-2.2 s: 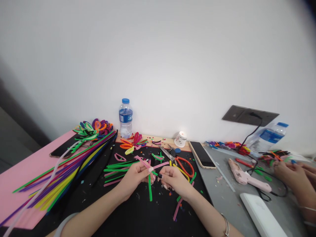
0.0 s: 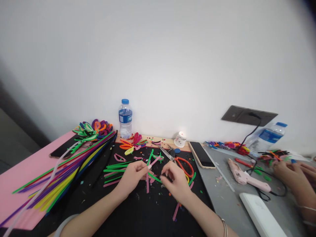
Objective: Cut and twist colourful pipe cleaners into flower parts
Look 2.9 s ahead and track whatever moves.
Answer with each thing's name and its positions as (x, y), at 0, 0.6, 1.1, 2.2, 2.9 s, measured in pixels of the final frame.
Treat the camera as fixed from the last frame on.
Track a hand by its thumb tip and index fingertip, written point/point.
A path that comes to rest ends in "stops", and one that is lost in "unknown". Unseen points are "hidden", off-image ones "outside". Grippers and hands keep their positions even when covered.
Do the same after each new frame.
pink and green pipe cleaner bundle: (149, 169) (149, 169) (150, 172) (152, 177) (153, 172)
left hand: (152, 167)/(148, 173) (152, 166)/(149, 172) (153, 169)/(150, 175) (156, 174)/(153, 179) (156, 170)/(153, 177)
right hand: (161, 176)/(162, 175) (164, 173)/(162, 179) (165, 166)/(164, 174) (167, 163)/(169, 171) (161, 172)/(162, 169)

